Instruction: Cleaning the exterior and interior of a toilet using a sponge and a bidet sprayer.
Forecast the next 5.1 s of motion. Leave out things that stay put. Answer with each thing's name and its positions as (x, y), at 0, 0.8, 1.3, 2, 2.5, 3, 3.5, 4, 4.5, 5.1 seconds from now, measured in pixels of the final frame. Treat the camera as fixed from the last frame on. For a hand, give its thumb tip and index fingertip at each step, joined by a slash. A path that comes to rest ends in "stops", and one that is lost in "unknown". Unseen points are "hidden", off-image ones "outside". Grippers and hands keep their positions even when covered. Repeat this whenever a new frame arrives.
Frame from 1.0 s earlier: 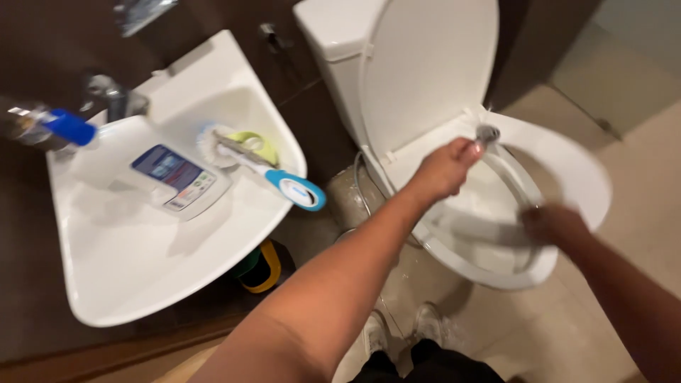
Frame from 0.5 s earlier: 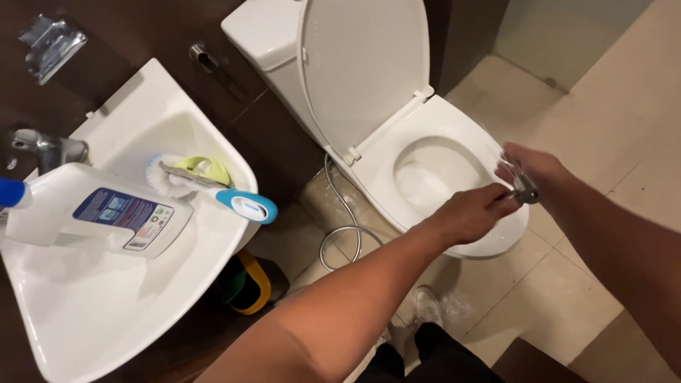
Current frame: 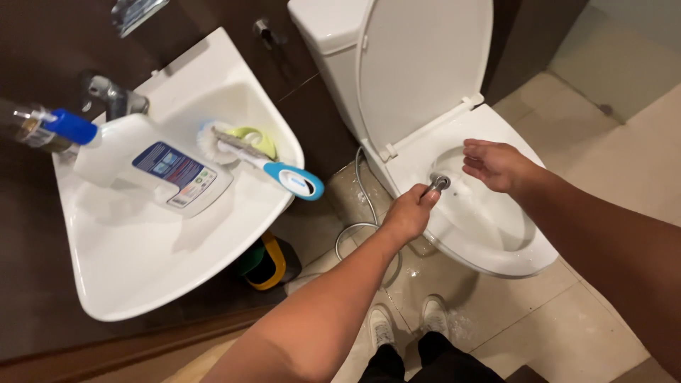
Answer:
chrome bidet sprayer: (434, 188) (401, 80) (382, 78) (433, 147) (371, 131) (375, 54) (441, 40) (483, 120) (482, 207) (499, 194)
left hand: (435, 190)/(431, 190) (412, 80)/(407, 79) (385, 80)/(388, 83) (428, 149)/(441, 149) (372, 137)/(372, 128) (363, 69)/(372, 58) (423, 52)/(433, 41) (469, 125)/(477, 125) (474, 160)/(475, 158) (473, 152)/(470, 151)
right hand: (470, 145)/(464, 143) (419, 34)/(405, 32) (404, 102)/(391, 98) (434, 150)/(415, 161) (383, 133)/(370, 137) (382, 68)/(366, 73) (446, 54)/(424, 64) (485, 129)/(463, 131) (486, 209)/(468, 217) (502, 199)/(484, 207)

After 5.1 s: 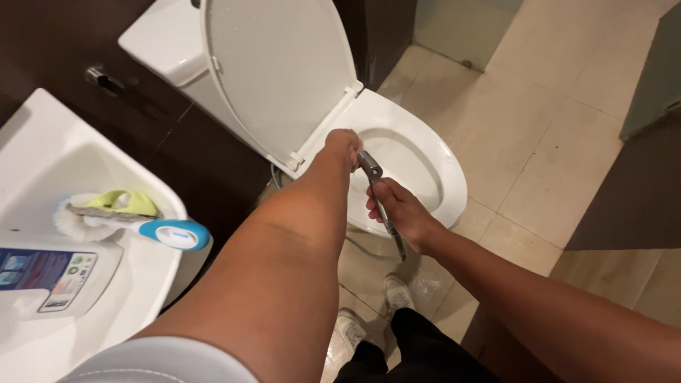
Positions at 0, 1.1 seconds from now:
chrome bidet sprayer: (375, 179) (321, 130)
left hand: (356, 138)/(353, 138) (332, 142)/(324, 129)
right hand: (378, 183)/(368, 197) (331, 127)/(335, 144)

